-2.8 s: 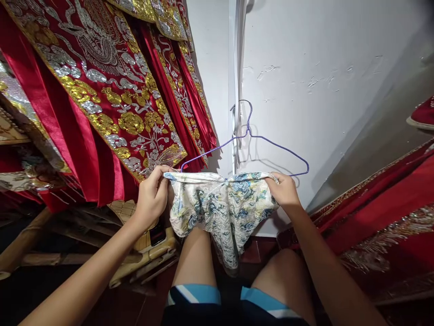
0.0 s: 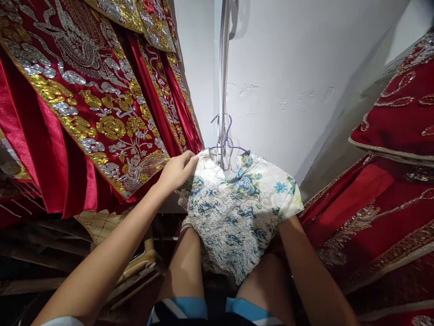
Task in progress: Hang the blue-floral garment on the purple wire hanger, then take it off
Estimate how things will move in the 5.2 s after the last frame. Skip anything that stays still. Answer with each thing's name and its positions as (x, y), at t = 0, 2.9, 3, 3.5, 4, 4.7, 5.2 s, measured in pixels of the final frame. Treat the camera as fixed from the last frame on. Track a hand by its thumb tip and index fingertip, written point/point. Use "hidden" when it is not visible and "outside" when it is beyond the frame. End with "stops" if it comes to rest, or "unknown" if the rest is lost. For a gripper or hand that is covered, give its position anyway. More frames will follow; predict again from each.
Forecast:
white blue-floral garment: (234, 206) (206, 213) (203, 213) (205, 209) (211, 207) (217, 199) (216, 199)
purple wire hanger: (227, 152) (214, 156) stops
left hand: (198, 158)/(196, 163) (180, 237)/(199, 219) (186, 247)/(199, 223) (209, 240)/(207, 226) (218, 240)/(214, 223) (221, 240)/(221, 235) (221, 238)/(222, 235)
right hand: (270, 176)/(265, 174) (225, 232)/(220, 246) (221, 230)/(219, 247) (222, 229)/(224, 243) (233, 233)/(234, 241) (223, 238)/(227, 247) (222, 241)/(223, 246)

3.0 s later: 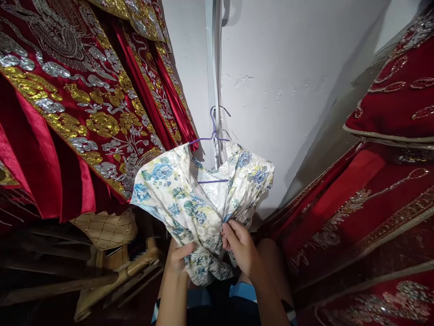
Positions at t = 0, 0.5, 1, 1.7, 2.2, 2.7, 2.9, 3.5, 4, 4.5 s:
white blue-floral garment: (205, 208) (206, 204) (213, 202) (218, 193) (217, 193) (215, 194) (215, 193) (218, 193) (213, 195) (212, 194)
left hand: (192, 242)/(201, 219) (213, 234)/(210, 221) (222, 232)/(217, 217) (225, 232)/(224, 227) (224, 231)/(225, 228) (221, 230)/(222, 230) (224, 229)/(224, 229) (226, 228)/(228, 230) (220, 228)/(222, 231) (220, 228)/(221, 232)
right hand: (224, 223)/(223, 240) (224, 222)/(227, 235) (236, 225)/(238, 232) (227, 231)/(231, 239) (226, 233)/(227, 239) (226, 228)/(225, 232) (228, 226)/(233, 236) (233, 218)/(240, 224) (225, 206)/(233, 212) (222, 189)/(229, 193)

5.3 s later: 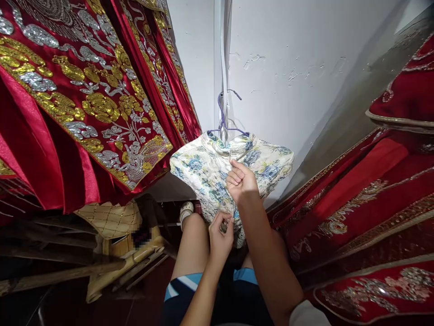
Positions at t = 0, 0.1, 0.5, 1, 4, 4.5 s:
white blue-floral garment: (222, 183) (222, 183) (221, 182) (229, 186) (234, 223) (231, 251)
left hand: (231, 218)/(233, 222) (232, 219)/(234, 223) (229, 218)/(229, 221) (232, 155)/(234, 146) (287, 262)/(299, 264) (236, 187)/(258, 214)
right hand: (232, 161)/(238, 164) (231, 156)/(240, 163) (231, 156)/(239, 165) (240, 155)/(241, 163) (261, 214)/(261, 222) unknown

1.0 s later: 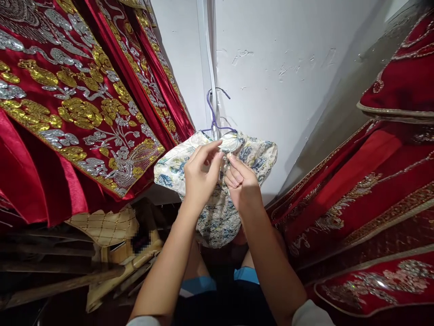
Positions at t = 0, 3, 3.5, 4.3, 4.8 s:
white blue-floral garment: (221, 188) (228, 225) (227, 255) (223, 227) (214, 200)
left hand: (223, 156)/(225, 146) (281, 265)/(293, 267) (229, 189)/(253, 215) (198, 221)/(189, 220) (174, 189)/(169, 187)
right hand: (231, 156)/(233, 163) (256, 214)/(256, 223) unknown

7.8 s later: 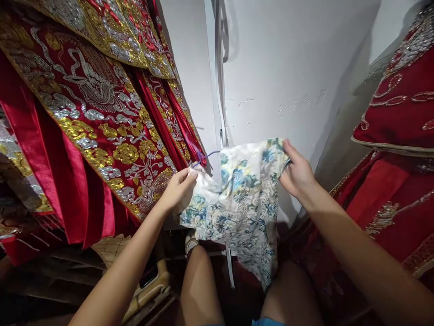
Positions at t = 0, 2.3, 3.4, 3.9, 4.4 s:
white blue-floral garment: (241, 201) (220, 226) (222, 219) (237, 205) (238, 210)
purple wire hanger: (214, 154) (230, 167) stops
left hand: (199, 174)/(197, 180) (210, 255)/(207, 248) (202, 253)/(197, 252) (243, 248)/(242, 249) (236, 250)/(237, 252)

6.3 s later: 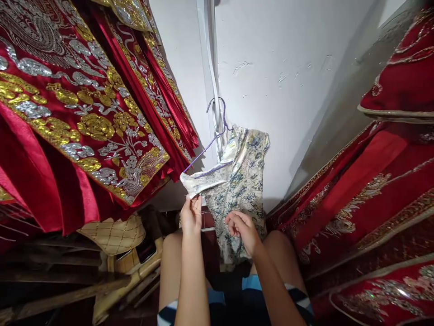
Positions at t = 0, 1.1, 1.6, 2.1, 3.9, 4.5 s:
white blue-floral garment: (237, 186) (240, 246) (240, 243) (220, 206) (228, 204) (251, 192)
left hand: (192, 195)/(193, 198) (239, 205)/(242, 204) (222, 258)/(216, 248) (179, 190)/(182, 193) (156, 166)/(168, 161) (202, 177)/(199, 157)
right hand: (228, 214)/(226, 224) (232, 226)/(230, 224) (258, 234)/(265, 229) (239, 162)/(238, 165) (297, 148)/(274, 153) (304, 179)/(298, 175)

